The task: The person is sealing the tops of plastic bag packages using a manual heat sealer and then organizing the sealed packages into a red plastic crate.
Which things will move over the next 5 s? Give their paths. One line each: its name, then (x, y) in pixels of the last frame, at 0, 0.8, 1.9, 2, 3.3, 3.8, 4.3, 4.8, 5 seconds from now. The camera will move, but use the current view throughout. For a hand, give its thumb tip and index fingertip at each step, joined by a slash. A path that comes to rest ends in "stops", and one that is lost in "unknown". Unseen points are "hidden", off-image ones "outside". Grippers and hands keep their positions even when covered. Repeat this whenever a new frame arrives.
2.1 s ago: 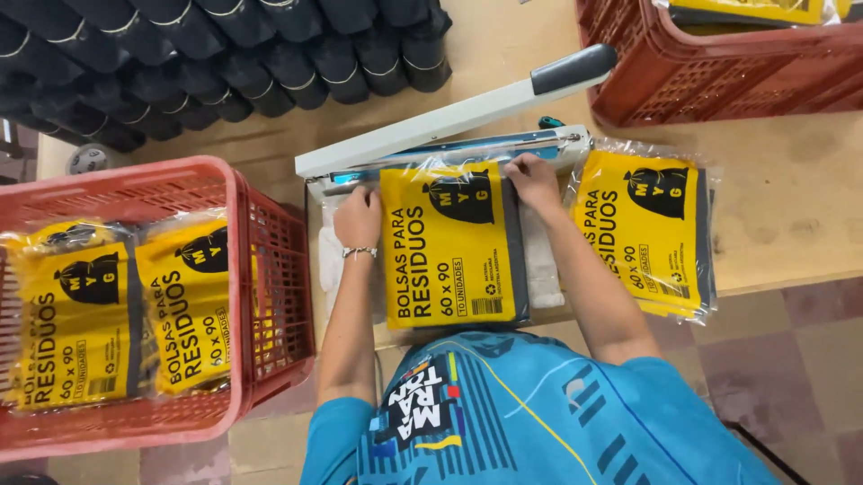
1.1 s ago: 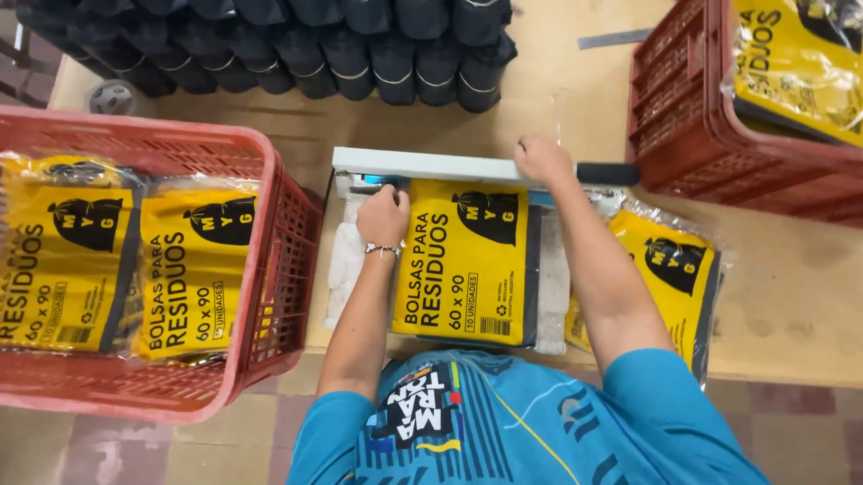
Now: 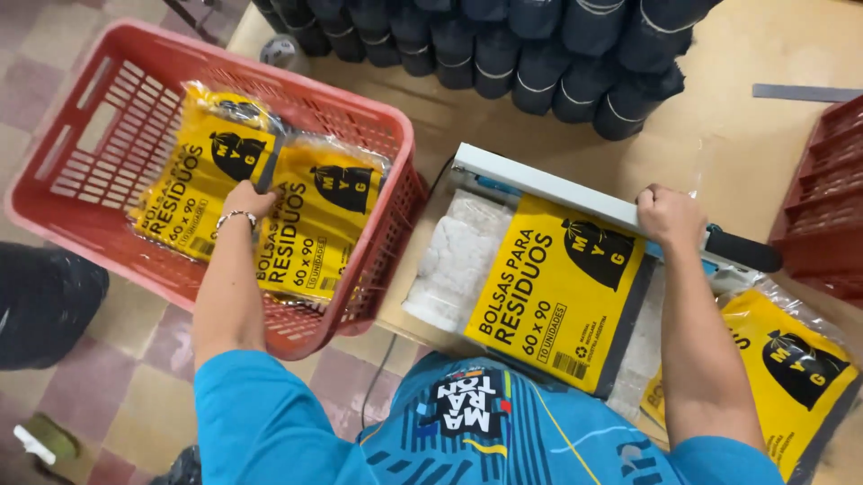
white heat sealer lever with dark grip: (614, 212) (652, 190) (652, 190) (652, 190) (652, 190) (652, 190) (648, 191) (607, 200) (610, 209)
yellow trash bag package: (560, 294) (560, 294) (753, 391) (766, 395) (770, 388) stops
yellow trash bag package: (209, 182) (210, 188) (237, 134) (239, 131) (557, 296) (561, 287) (558, 286) (562, 287) (565, 292)
right hand: (649, 193)/(644, 202) (629, 223)/(634, 227) (802, 404)/outside (793, 394)/(854, 396) (662, 246)/(660, 251) (675, 240)/(681, 238) (663, 158)/(667, 166) (636, 185)/(639, 186) (635, 190)/(639, 194)

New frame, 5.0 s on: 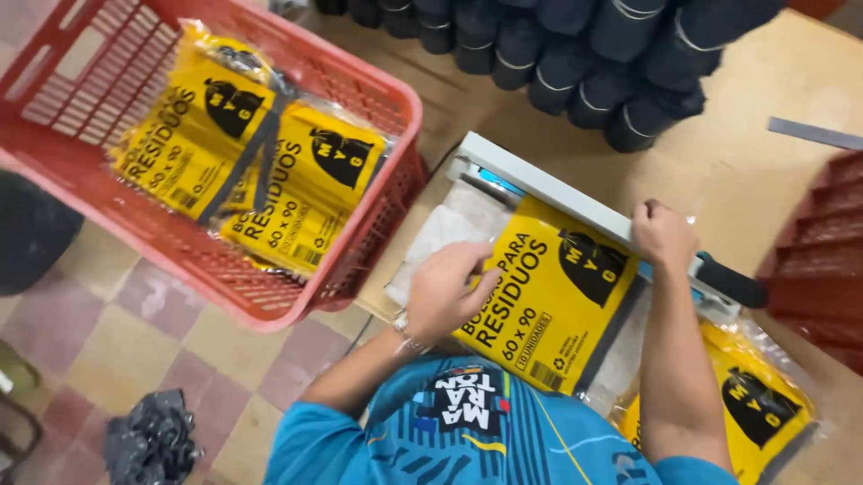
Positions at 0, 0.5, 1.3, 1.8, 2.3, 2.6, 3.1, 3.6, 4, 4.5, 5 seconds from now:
white heat sealer lever with dark grip: (610, 222) (612, 225) (657, 214) (657, 214) (657, 214) (657, 214) (657, 214) (657, 214) (645, 219) (606, 215) (621, 230)
yellow trash bag package: (553, 296) (553, 296) (553, 296) (540, 298) (686, 398) (730, 420) stops
yellow trash bag package: (200, 139) (200, 139) (215, 131) (225, 108) (380, 183) (577, 318) (569, 313) (561, 308) (555, 299) (551, 301) (562, 300)
left hand: (504, 272)/(496, 254) (260, 151)/(260, 150) (251, 132)/(241, 126) (181, 96)/(194, 79) (362, 247)/(345, 215) (556, 330)/(556, 304) (533, 233)/(517, 218) (520, 200)/(515, 203) (519, 197)/(510, 203) (518, 206)/(513, 201) (426, 242)/(421, 234)
right hand: (638, 207)/(641, 211) (643, 203)/(640, 218) (670, 236)/(666, 240) (603, 310)/(618, 306) (751, 430)/(782, 435) (701, 373)/(720, 370) (655, 284)/(658, 289) (650, 268)/(657, 275) (675, 196)/(684, 216) (650, 211)/(650, 221) (659, 213)/(654, 222)

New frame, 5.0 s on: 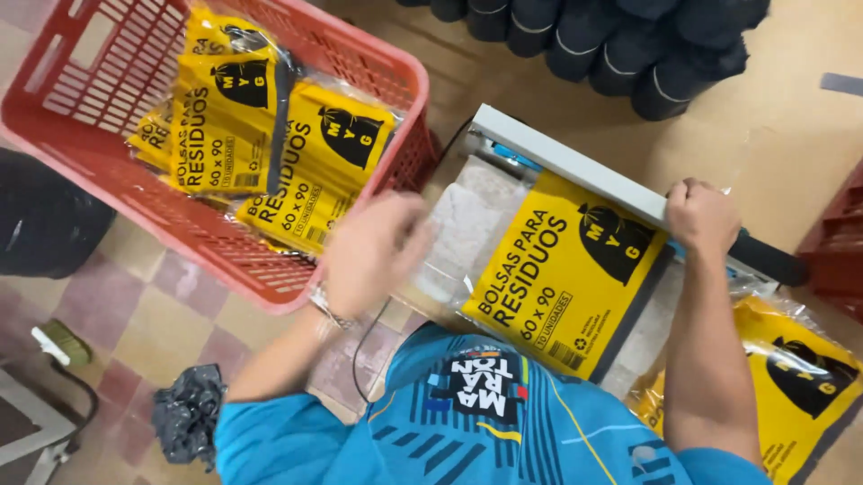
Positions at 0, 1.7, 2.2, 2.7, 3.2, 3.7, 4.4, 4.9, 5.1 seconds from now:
white heat sealer lever with dark grip: (641, 202) (689, 190) (689, 190) (689, 190) (689, 190) (689, 190) (636, 186) (631, 194) (636, 195)
yellow trash bag package: (569, 279) (568, 286) (761, 403) (755, 397) stops
yellow trash bag package: (321, 168) (309, 149) (398, 214) (554, 329) (560, 294) (560, 270) (551, 268) (557, 271) (557, 271)
left hand: (426, 221)/(422, 213) (307, 121)/(307, 111) unknown
right hand: (682, 182)/(677, 193) (620, 308)/(631, 314) (769, 403)/(819, 405) (653, 414)/(658, 399) (638, 298)/(652, 293) (689, 242)/(687, 250) (677, 171)/(679, 181) (672, 185)/(664, 184) (674, 182)/(664, 187)

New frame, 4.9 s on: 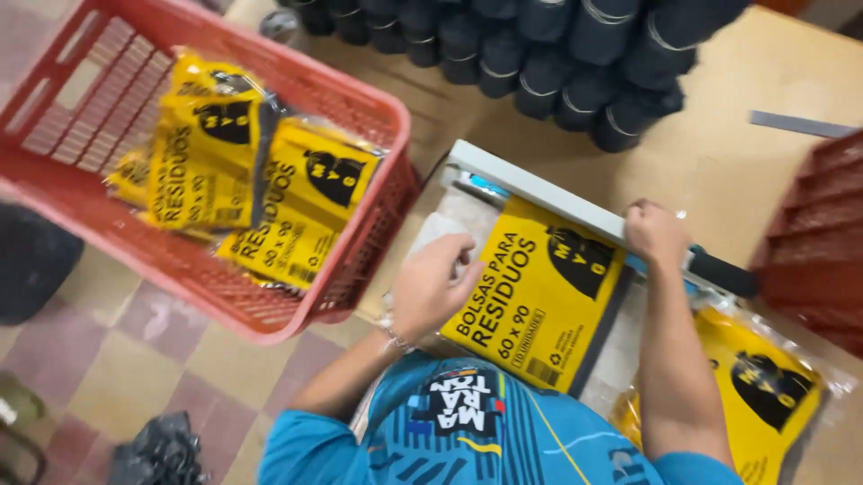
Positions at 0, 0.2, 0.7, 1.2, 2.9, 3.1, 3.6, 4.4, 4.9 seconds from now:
white heat sealer lever with dark grip: (600, 220) (605, 220) (608, 218) (641, 208) (625, 204) (625, 204) (625, 204) (625, 204) (586, 209)
yellow trash bag package: (212, 159) (212, 159) (212, 159) (219, 114) (291, 99) (534, 310) (540, 317) (535, 292) (531, 295)
left hand: (479, 260)/(471, 242) (349, 185)/(336, 201) (252, 174)/(249, 171) (300, 162)/(277, 147) (180, 136)/(174, 160) (434, 256)/(420, 262) (504, 242)/(486, 248) (499, 206)/(490, 210) (495, 206)/(487, 210)
right hand: (635, 209)/(629, 210) (638, 207)/(629, 212) (636, 205)/(632, 214) (622, 226)/(640, 211) (560, 333)/(594, 291) (588, 347)/(627, 305) (625, 295)/(625, 296) (626, 219)/(636, 240) (614, 193)/(627, 207)

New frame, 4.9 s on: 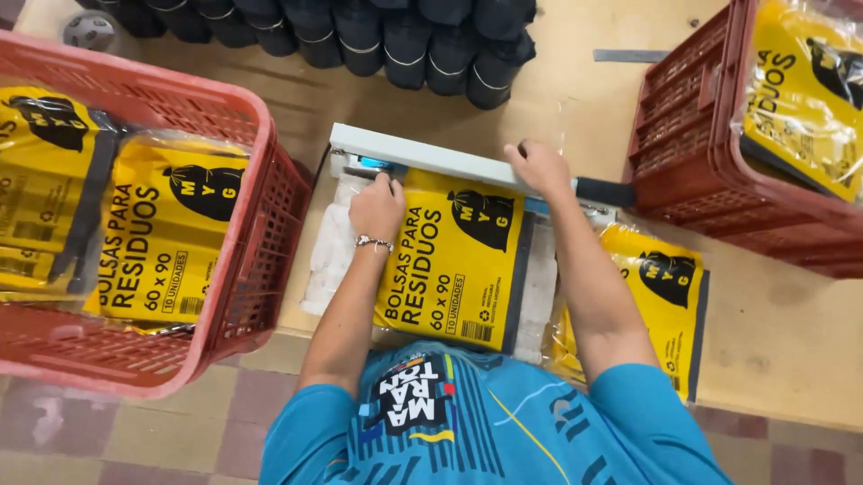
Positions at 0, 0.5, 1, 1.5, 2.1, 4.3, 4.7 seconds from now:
white heat sealer lever with dark grip: (481, 167) (483, 169) (489, 171) (488, 155) (502, 141) stops
yellow trash bag package: (454, 263) (457, 256) (457, 256) (457, 256) (455, 250) (627, 298) (627, 298)
yellow trash bag package: (169, 232) (169, 232) (169, 232) (169, 232) (199, 229) (471, 264) (458, 267)
left hand: (396, 184)/(390, 190) (402, 235)/(393, 216) (139, 183)/(127, 183) (150, 205)/(128, 215) (150, 148)/(154, 198) (399, 217)/(394, 219) (401, 181)/(394, 185)
right hand: (502, 145)/(516, 157) (504, 145)/(516, 157) (509, 144)/(517, 164) (515, 143)/(519, 151) (496, 230)/(524, 217) (537, 255)/(534, 256) (535, 204)/(538, 205)

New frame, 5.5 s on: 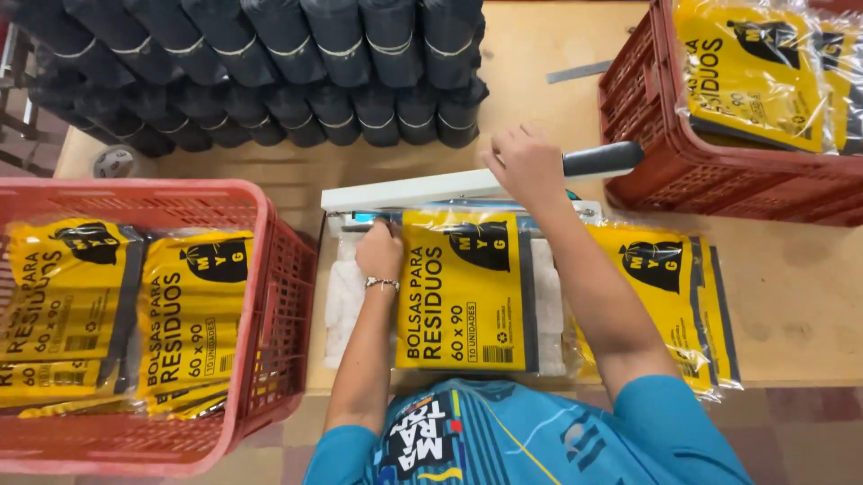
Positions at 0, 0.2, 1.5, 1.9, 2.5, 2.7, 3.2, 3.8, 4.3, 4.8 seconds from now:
white heat sealer lever with dark grip: (483, 182) (474, 198) (476, 204) (480, 191) (499, 173) stops
yellow trash bag package: (467, 290) (466, 294) (468, 296) (468, 296) (463, 288) (504, 291) (648, 296) stops
yellow trash bag package: (196, 313) (196, 313) (196, 313) (196, 313) (203, 291) (202, 308) (202, 302) (140, 262) (386, 329) (453, 292)
left hand: (393, 226)/(388, 233) (393, 229)/(388, 234) (120, 309)/(106, 309) (116, 284)/(113, 297) (245, 283)/(252, 277) (222, 265)/(206, 253) (200, 269)/(187, 276) (101, 233)/(72, 232) (303, 309)/(268, 310) (382, 261)/(362, 251)
right hand: (485, 154)/(500, 159) (483, 171)/(499, 180) (494, 178)/(503, 189) (494, 182)/(500, 180) (495, 267)/(506, 264) (548, 278)/(554, 270) (599, 296)/(620, 280) (471, 291)/(466, 272) (451, 262)/(466, 222) (492, 263)/(514, 251)

